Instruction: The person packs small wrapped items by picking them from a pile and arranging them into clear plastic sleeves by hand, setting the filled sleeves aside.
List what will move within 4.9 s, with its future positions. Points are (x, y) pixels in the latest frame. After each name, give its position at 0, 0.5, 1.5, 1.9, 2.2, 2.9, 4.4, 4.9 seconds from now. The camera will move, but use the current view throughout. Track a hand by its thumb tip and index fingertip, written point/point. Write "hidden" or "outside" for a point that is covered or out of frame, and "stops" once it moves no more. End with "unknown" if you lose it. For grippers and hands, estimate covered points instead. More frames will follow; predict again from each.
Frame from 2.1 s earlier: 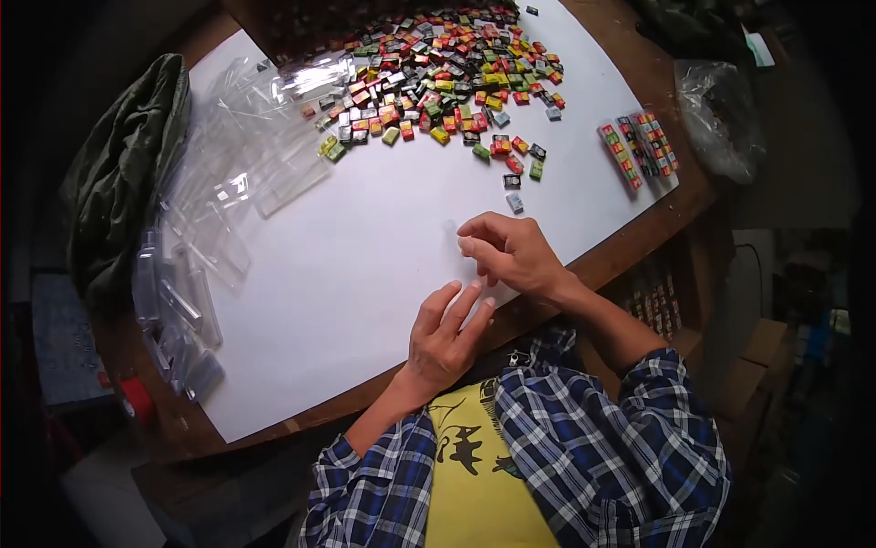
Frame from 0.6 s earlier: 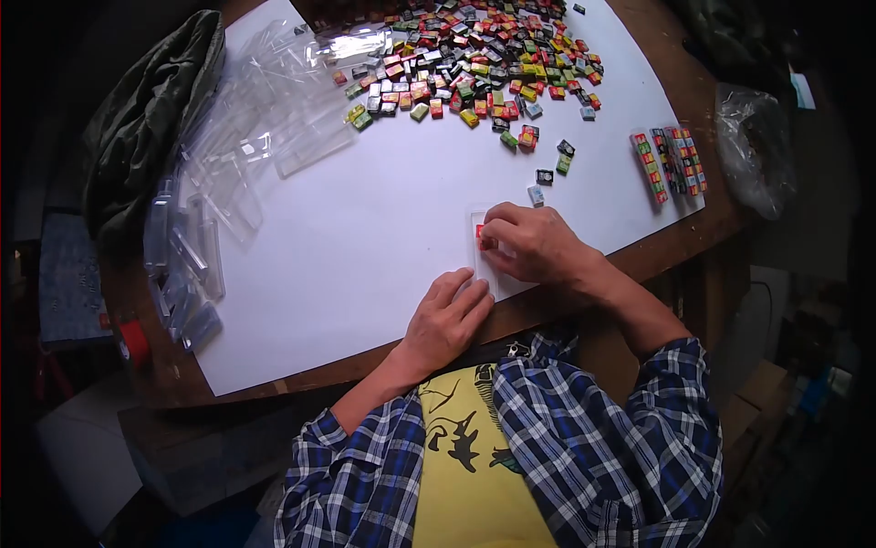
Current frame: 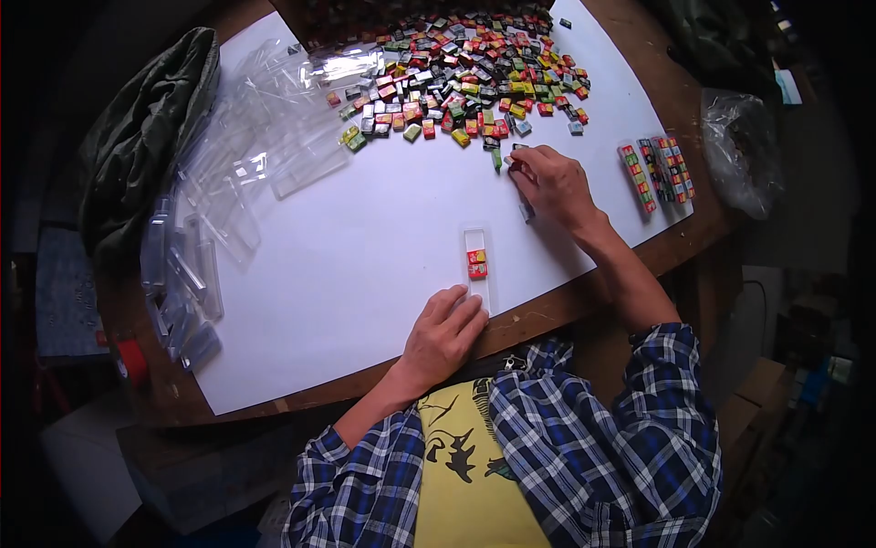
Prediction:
pair of red wrapped items: (512, 163) (518, 183) (474, 240) (475, 250) (475, 250) (475, 250) hidden hidden
black wrapped item: hidden (520, 151) (520, 151) (520, 150) (507, 177) (473, 236) (473, 244) (473, 244)
black wrapped item: (532, 198) (532, 198) (532, 198) (532, 198) (532, 198) (532, 198) (476, 275) (476, 290)
right hand: (514, 173)/(515, 156) (521, 197)/(526, 186) (481, 250)/(482, 236) (517, 169)/(520, 156) (511, 187)/(510, 176) (483, 242)/(482, 235) (495, 279)/(492, 272) (487, 262)/(485, 255)

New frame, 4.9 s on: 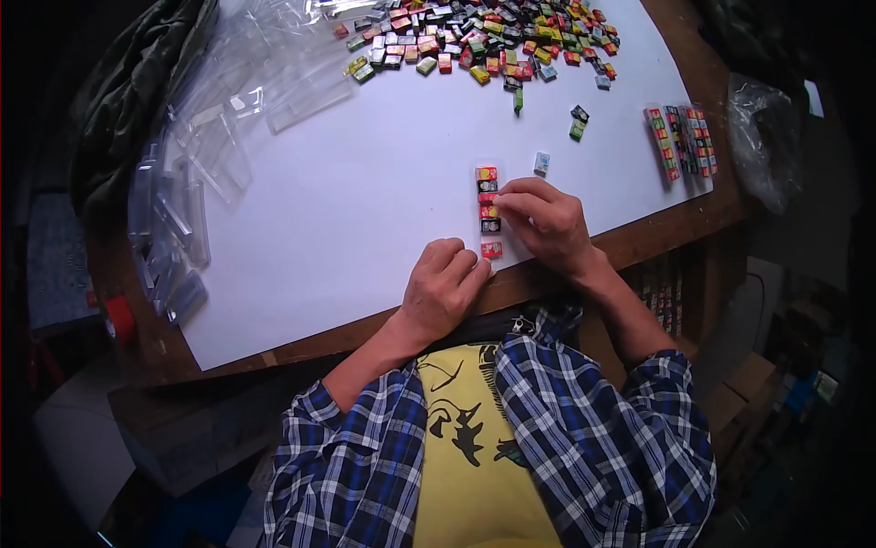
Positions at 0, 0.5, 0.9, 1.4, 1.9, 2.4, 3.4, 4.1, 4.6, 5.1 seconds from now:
clear plastic sleeve: (489, 211) (490, 212) (489, 209) (490, 214) (496, 211) (643, 148) (666, 129) (672, 138) stops
black wrapped item: (487, 186) (487, 186) (487, 186) (487, 186) (492, 191) (637, 134) hidden hidden hidden hidden
pale blue wrapped item: (542, 163) (542, 163) (543, 160) (493, 223) (499, 219) hidden hidden hidden hidden hidden
left hand: (486, 276)/(484, 264) (485, 275)/(482, 263) (494, 268)/(495, 242) (492, 275)/(494, 252) (497, 288)/(498, 270) stops
right hand: (502, 208)/(501, 200) (498, 198)/(498, 189) (541, 169)/(546, 158) (503, 227)/(500, 212) (489, 223)/(505, 203) (638, 159)/(642, 148) (647, 141)/(649, 125) (525, 106)/(525, 95) (523, 108)/(526, 98) (541, 58)/(547, 53)

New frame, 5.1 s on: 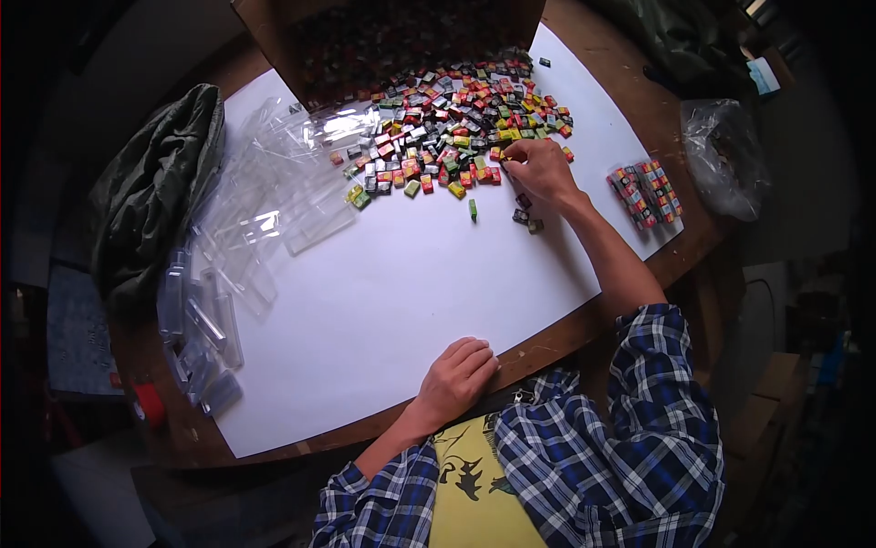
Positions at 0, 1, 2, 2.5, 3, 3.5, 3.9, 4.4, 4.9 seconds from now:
clear plastic sleeve: (322, 230) (322, 230) (354, 242) (444, 279) (446, 305) (467, 299) (433, 274) (430, 271) (445, 266)
clear plastic sleeve: hidden hidden (354, 242) (441, 284) (443, 318) (367, 291) (361, 305) stops
bunch of black wrapped items: (521, 210) (521, 210) (521, 210) (521, 210) (521, 210) (521, 210) (523, 206) (519, 210) (520, 243)
black wrapped item: hidden (551, 154) (544, 193) stops
left hand: (491, 367)/(494, 360) (488, 366)/(490, 358) (364, 259)/(343, 229) (449, 305)/(428, 270) (444, 311)/(435, 281) (365, 293)/(358, 276) (452, 333)/(452, 315) (448, 323)/(444, 301) (438, 299)/(434, 279)
right hand: (505, 161)/(510, 153) (551, 156)/(549, 151) (546, 197)/(548, 191) (451, 295)/(442, 283) (448, 285)/(439, 287) (469, 276)/(471, 282) (524, 222)/(532, 197) (521, 225)/(520, 195) (521, 260)/(524, 227)

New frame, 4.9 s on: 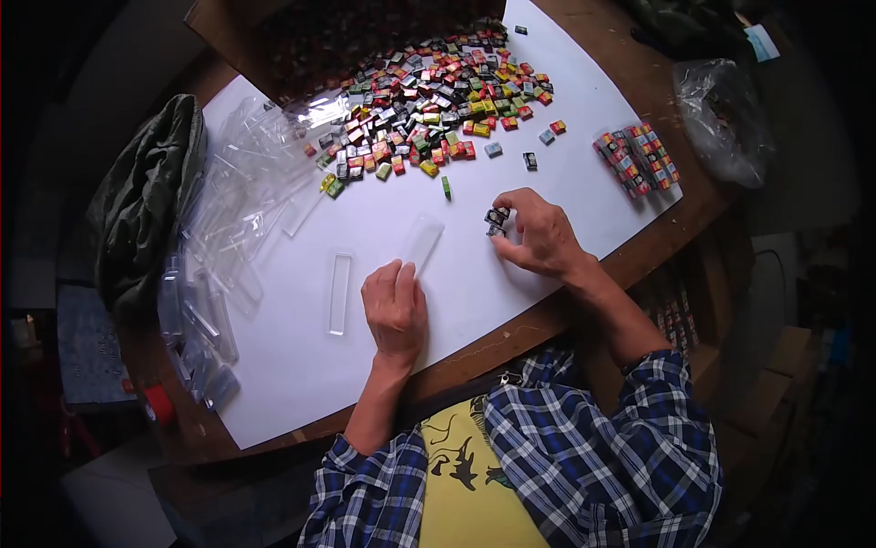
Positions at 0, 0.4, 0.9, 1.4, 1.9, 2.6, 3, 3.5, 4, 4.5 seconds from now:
clear plastic sleeve: (420, 248) (452, 254) (458, 265) (471, 267) (469, 261) stops
bunch of black wrapped items: (497, 219) (501, 231) (459, 245) (477, 246) (469, 254) (469, 254) (469, 257) stops
black wrapped item: (530, 162) (530, 162) (530, 162) (530, 162) (529, 158) (459, 239) stops
red and yellow wrapped item: hidden hidden hidden hidden (455, 151) (455, 151) (455, 151) (455, 151) (464, 161) (477, 230)
red wrapped item: hidden hidden hidden hidden (467, 150) (467, 150) (467, 150) (467, 150) (481, 162) (493, 212)
left hand: (415, 282)/(408, 263) (469, 311)/(478, 291) (462, 316)/(465, 297) (462, 322)/(468, 299) (466, 324)/(471, 301) (465, 326)/(470, 303) (464, 325)/(468, 304) (465, 325)/(468, 304) (465, 323)/(467, 305) (465, 315)/(466, 296)
right hand: (499, 237)/(500, 202) (505, 249)/(504, 214) (469, 260)/(456, 226) (483, 263)/(467, 230) (524, 168)/(527, 151) (462, 237)/(463, 230) (464, 234)/(461, 226) (468, 236)/(464, 225) (467, 172)/(463, 161) (486, 239)/(484, 229)

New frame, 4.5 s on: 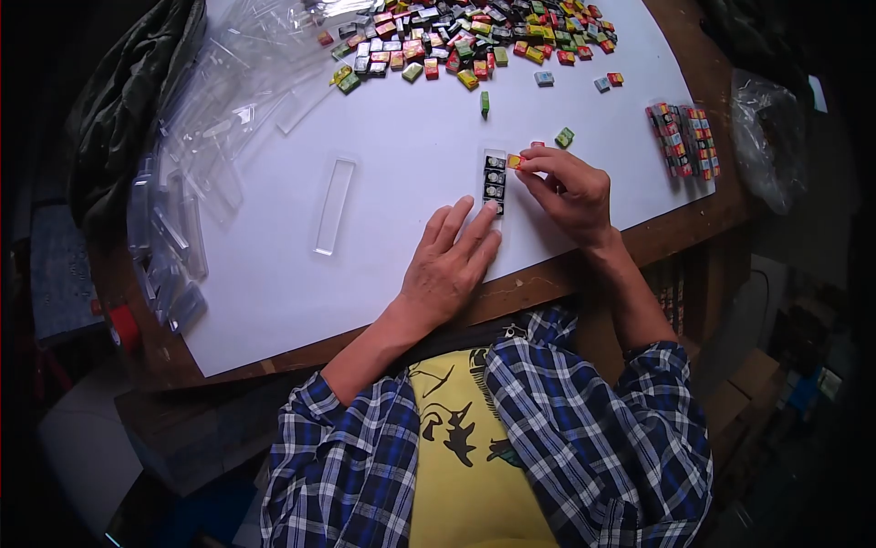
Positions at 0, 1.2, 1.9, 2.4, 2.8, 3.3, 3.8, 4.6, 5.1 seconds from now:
bunch of black wrapped items: (494, 192) (497, 192) hidden hidden (500, 203) (499, 210) (499, 210) (499, 210) hidden
red and yellow wrapped item: (515, 160) hidden hidden hidden hidden (495, 226) (495, 226) (501, 227) (505, 227)
red wrapped item: (538, 145) (533, 151) (496, 183) (493, 173) stops
pale blue wrapped item: (545, 78) (545, 78) (545, 78) (545, 78) (540, 80) (501, 192) (497, 195) (496, 199) hidden
left hand: (481, 253)/(488, 233) (504, 265)/(500, 211) (507, 259)/(502, 218) (504, 258)/(502, 221) (502, 259)/(501, 222) (499, 255)/(505, 222) (501, 256)/(501, 223) (500, 255)/(501, 226) (499, 266)/(499, 246)
right hand: (522, 173)/(524, 161) (534, 164)/(534, 153) (511, 190)/(508, 181) (503, 180)/(500, 170) (549, 86)/(546, 75) (521, 199)/(516, 186) (513, 208)/(508, 198) (500, 198)/(501, 188) (486, 193)/(509, 180)

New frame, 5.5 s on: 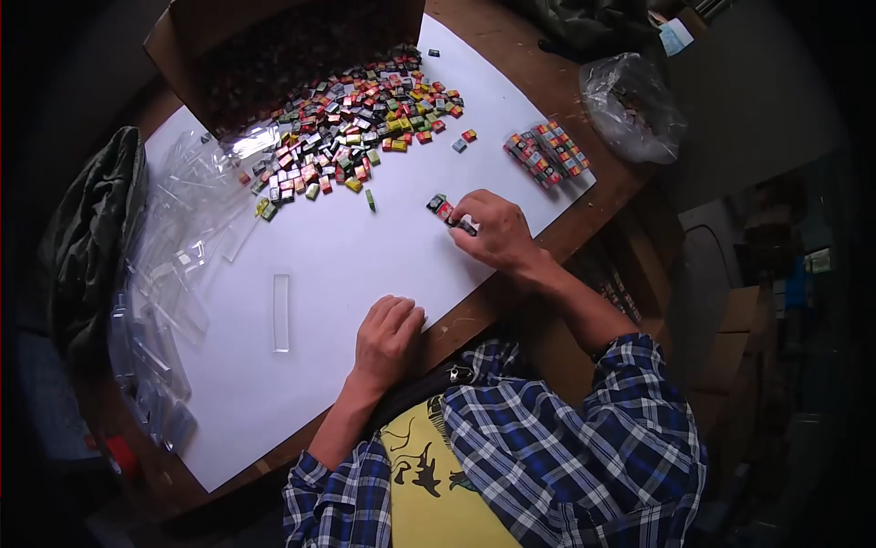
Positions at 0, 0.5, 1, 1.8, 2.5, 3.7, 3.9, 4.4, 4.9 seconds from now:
clear plastic sleeve: (453, 216) (537, 157) stops
clear plastic sleeve: (282, 312) (282, 312) (281, 307) (329, 301) (333, 300) (381, 302) (380, 299) stops
green wrapped item: (439, 201) (439, 201) (430, 200) (387, 195) (387, 195) hidden hidden hidden hidden
handful of colourful wrapped items: hidden hidden hidden (371, 99) (374, 93) (391, 167) stops
pair of black wrapped items: hidden hidden hidden hidden hidden (395, 197) (389, 197) (394, 282) (384, 300)
left hand: (418, 323)/(418, 311) (413, 319)/(416, 308) (307, 337)/(293, 322) (372, 348)/(359, 327) (374, 345)/(361, 326) (396, 348)/(396, 337) (396, 346)/(395, 335) (399, 348)/(402, 329) (398, 349)/(401, 329)
right hand: (457, 230)/(460, 217) (525, 161)/(529, 151) (438, 203)/(431, 194) (404, 148)/(389, 133) (349, 118)/(351, 96) (398, 235)/(396, 222) (383, 204)/(384, 186) (399, 285)/(390, 268) (398, 254)/(396, 245)

